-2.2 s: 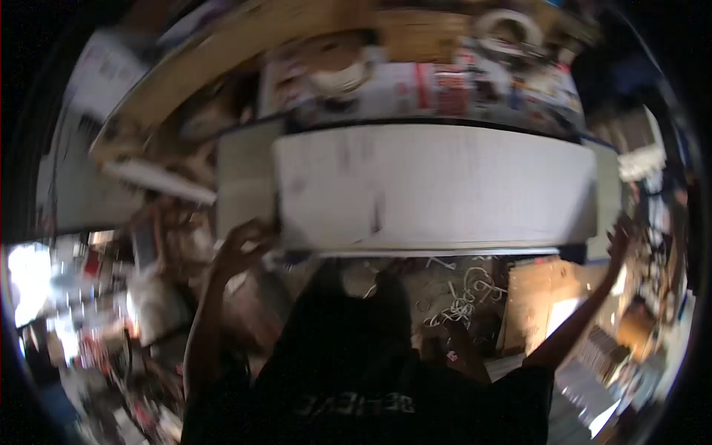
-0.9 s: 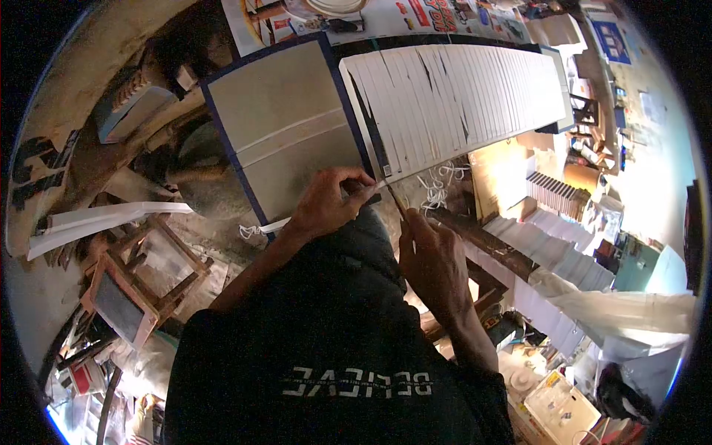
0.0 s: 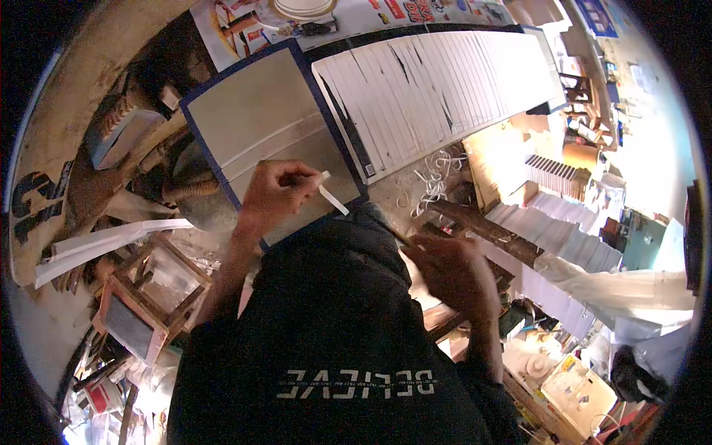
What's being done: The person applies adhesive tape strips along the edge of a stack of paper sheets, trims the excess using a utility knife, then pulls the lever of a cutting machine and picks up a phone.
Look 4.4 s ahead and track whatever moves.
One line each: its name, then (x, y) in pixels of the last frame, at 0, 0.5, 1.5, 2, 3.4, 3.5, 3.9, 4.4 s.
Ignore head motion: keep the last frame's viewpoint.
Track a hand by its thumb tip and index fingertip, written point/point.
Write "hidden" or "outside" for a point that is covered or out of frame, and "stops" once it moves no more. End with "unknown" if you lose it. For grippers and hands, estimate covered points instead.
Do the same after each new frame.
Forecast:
yellow utility knife: (400, 237) (441, 115) stops
long white tape strip: (329, 196) (331, 218) (175, 351) (364, 336) (500, 304) (488, 279) (433, 272) (514, 322)
left hand: (324, 179)/(320, 183) (313, 223)/(313, 213) (95, 391)/(77, 355) outside (407, 357)/(411, 349) (321, 407)/(286, 404) (146, 392)/(128, 388) outside
right hand: (419, 248)/(415, 241) (379, 178)/(376, 158) (254, 354)/(216, 314) (490, 230)/(486, 223) (544, 286)/(536, 278) (543, 263)/(534, 252) (548, 247)/(545, 239) (554, 267)/(548, 257)

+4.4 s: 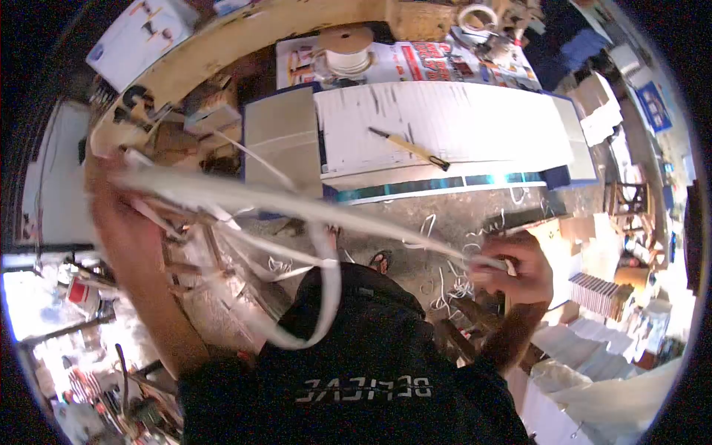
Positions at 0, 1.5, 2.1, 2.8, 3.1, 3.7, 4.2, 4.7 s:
long white tape strip: (289, 205) (350, 93) (432, 90) (522, 79) (535, 86) (528, 81) (520, 85) (519, 86)
left hand: (101, 172)/(111, 153) (326, 90)/(329, 103) (404, 86)/(403, 89) (527, 95)/(517, 92) (541, 100)/(534, 99) (549, 103)/(546, 100) (544, 107)/(541, 107) (542, 108)/(541, 106)
right hand: (477, 278)/(474, 268) (424, 135)/(422, 124) (462, 73)/(463, 66) (530, 87)/(537, 65) (544, 96)/(546, 77) (559, 106)/(555, 88) (557, 115)/(549, 94) (555, 107)/(547, 95)

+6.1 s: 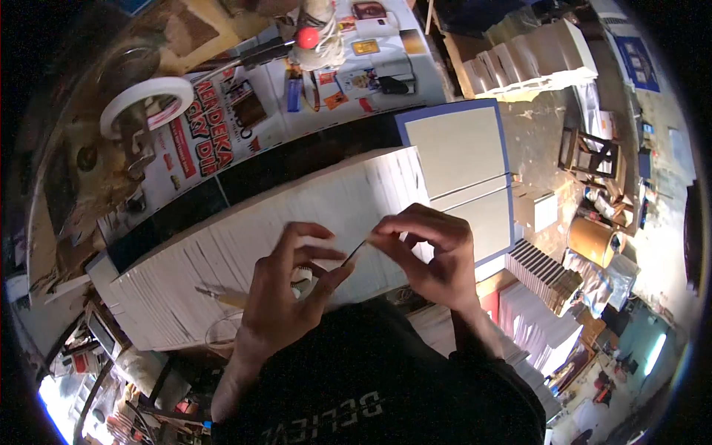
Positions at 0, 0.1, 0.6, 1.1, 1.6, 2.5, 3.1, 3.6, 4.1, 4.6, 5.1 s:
long white tape strip: (354, 254) (372, 233) (378, 170) (375, 161) (373, 161) (376, 159) (374, 156) (372, 161) (377, 162) (376, 166) (372, 161)
left hand: (345, 266)/(332, 245) (353, 258)/(343, 243) (354, 183)/(346, 178) (346, 172)/(341, 164) (348, 174)/(342, 166) (345, 179)/(340, 167) (347, 176)/(340, 169) (345, 180)/(339, 173) (350, 184)/(346, 173) (349, 182)/(344, 169) (346, 180)/(342, 169)
right hand: (385, 241)/(380, 227) (411, 215)/(405, 199) (428, 162)/(426, 149) (420, 164)/(425, 149) (421, 162)/(425, 147) (421, 155)/(422, 142) (427, 150)/(423, 126) (421, 155)/(415, 140) (421, 168)/(419, 147) (428, 154)/(420, 141) (425, 155)/(418, 138)

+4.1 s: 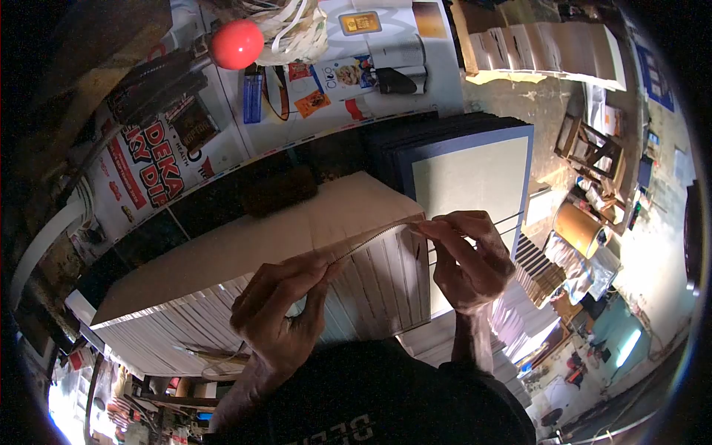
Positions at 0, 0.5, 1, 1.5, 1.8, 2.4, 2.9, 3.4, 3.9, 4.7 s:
long white tape strip: (367, 239) (366, 243) (361, 236) (361, 237) (356, 253) (331, 251) (320, 251) (275, 292) (254, 339) (166, 399)
left hand: (330, 271)/(324, 266) (329, 269)/(321, 258) (324, 264)/(318, 253) (324, 264)/(318, 252) (325, 282)/(311, 266) (298, 271)/(286, 266) (295, 270)/(283, 266) (246, 314)/(246, 297) (221, 354)/(221, 359) outside/(121, 438)
right hand: (426, 238)/(430, 221) (438, 216)/(432, 202) (435, 220)/(430, 203) (426, 216)/(422, 204) (426, 215)/(421, 198) (407, 224)/(403, 209) (376, 236)/(370, 227) (346, 252)/(334, 244) (250, 355)/(248, 330) (179, 392)/(180, 381)

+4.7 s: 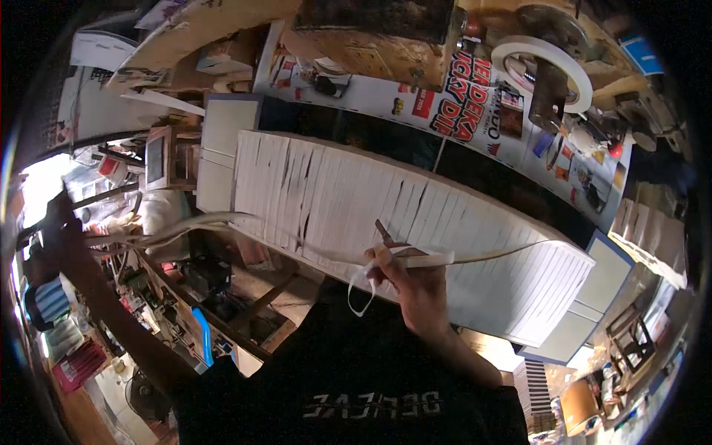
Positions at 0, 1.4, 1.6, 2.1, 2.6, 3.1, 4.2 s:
long white tape strip: (323, 254) (512, 223) (508, 216) (507, 219) (494, 212) (489, 206) (458, 191)
left hand: (153, 262)/(143, 237) (433, 204)/(452, 191) (428, 199)/(438, 188) (424, 202)/(420, 194) (423, 198)/(422, 189) (428, 193)/(428, 185) (434, 187)/(428, 181)
right hand: (381, 256)/(373, 251) (562, 245)/(570, 236) (563, 244)/(570, 236) (571, 248)/(576, 239) (549, 237)/(555, 227) (536, 230)/(546, 221) (496, 210)/(494, 196)

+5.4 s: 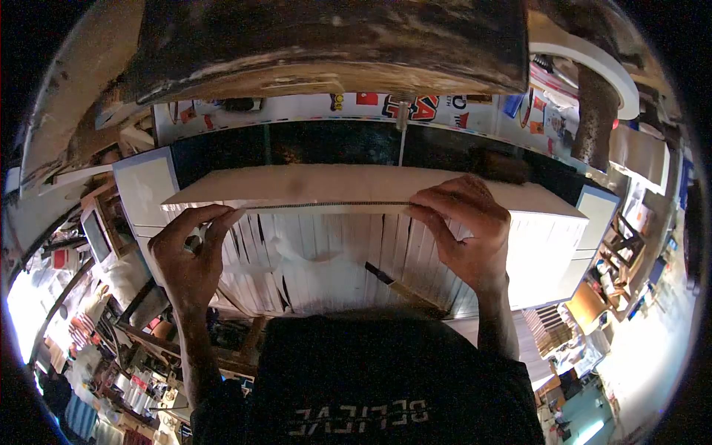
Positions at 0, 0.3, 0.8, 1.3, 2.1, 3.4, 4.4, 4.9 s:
long white tape strip: (317, 207) (289, 213) (259, 209) (236, 217) (202, 212) (178, 214) (164, 245) (147, 244)
left hand: (228, 215)/(222, 209) (198, 231)/(193, 225) (176, 218)/(167, 217) (166, 231)/(156, 229) (137, 225)/(129, 223) (128, 227)/(120, 226) (116, 246)/(102, 236) (145, 257)/(131, 232)
right hand: (419, 211)/(419, 198) (405, 209)/(403, 195) (376, 207)/(371, 193) (352, 205)/(343, 191) (306, 204)/(298, 189) (250, 207)/(246, 189) (141, 278)/(134, 254) (164, 250)/(144, 237)

